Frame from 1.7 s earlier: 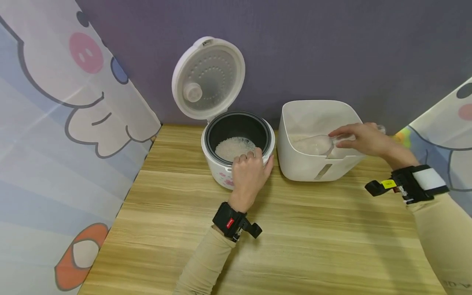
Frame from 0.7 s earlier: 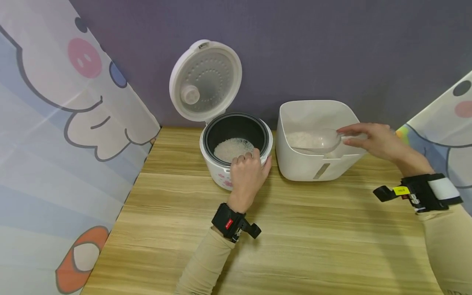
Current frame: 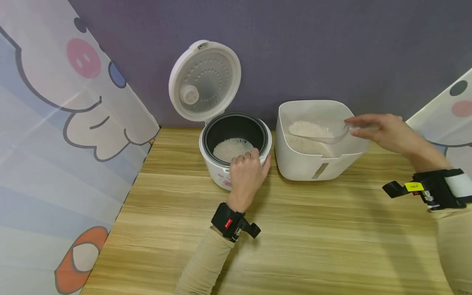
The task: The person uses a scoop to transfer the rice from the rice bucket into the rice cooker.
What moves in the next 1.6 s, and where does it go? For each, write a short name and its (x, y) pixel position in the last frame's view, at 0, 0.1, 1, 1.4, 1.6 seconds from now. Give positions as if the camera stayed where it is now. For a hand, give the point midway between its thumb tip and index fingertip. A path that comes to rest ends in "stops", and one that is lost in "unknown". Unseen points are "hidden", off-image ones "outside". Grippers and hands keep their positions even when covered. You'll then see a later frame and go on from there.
clear plastic scoop: (336, 131) (336, 128) (296, 113) (290, 113) (287, 112)
right hand: (353, 124) (353, 122) (309, 106) (302, 106) (300, 106)

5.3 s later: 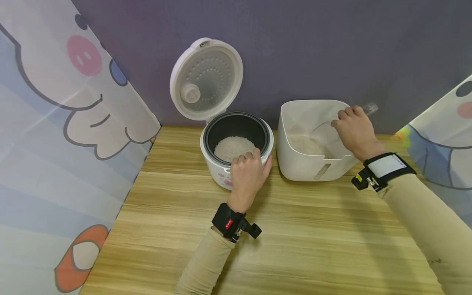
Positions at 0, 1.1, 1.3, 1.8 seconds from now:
clear plastic scoop: (333, 133) (318, 138) (319, 141) (319, 145)
right hand: (343, 123) (327, 132) (328, 136) (327, 145)

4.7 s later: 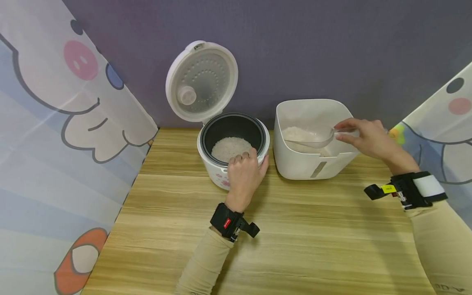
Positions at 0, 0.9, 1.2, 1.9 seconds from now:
clear plastic scoop: (325, 136) (330, 124) (319, 118) (288, 115)
right hand: (341, 133) (348, 119) (337, 114) (303, 109)

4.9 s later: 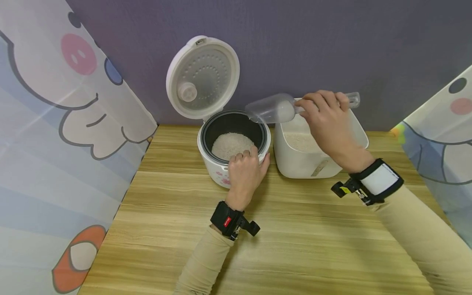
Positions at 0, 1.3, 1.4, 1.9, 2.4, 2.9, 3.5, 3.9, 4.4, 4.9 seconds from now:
clear plastic scoop: (290, 107) (337, 138) (338, 140) (337, 144) (334, 148) (330, 149) (329, 150) (323, 150) (320, 148) (317, 145)
right hand: (304, 104) (354, 133) (356, 133) (355, 137) (347, 150) (340, 150) (339, 148) (331, 148) (327, 147) (327, 144)

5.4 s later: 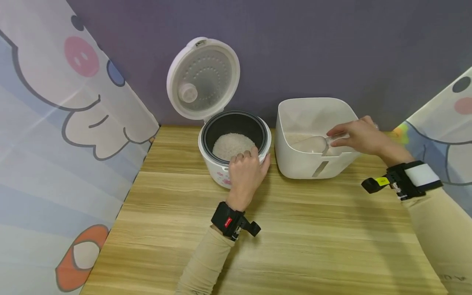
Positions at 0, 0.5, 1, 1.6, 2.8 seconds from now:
clear plastic scoop: (322, 144) (326, 142) (328, 139) (333, 132) (304, 118)
right hand: (333, 140) (340, 138) (345, 136) (353, 128) (320, 112)

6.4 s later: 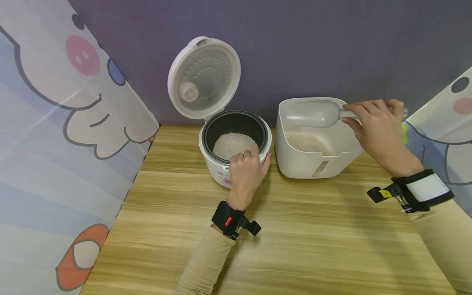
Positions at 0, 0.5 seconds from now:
clear plastic scoop: (333, 113) (336, 125)
right hand: (349, 109) (353, 122)

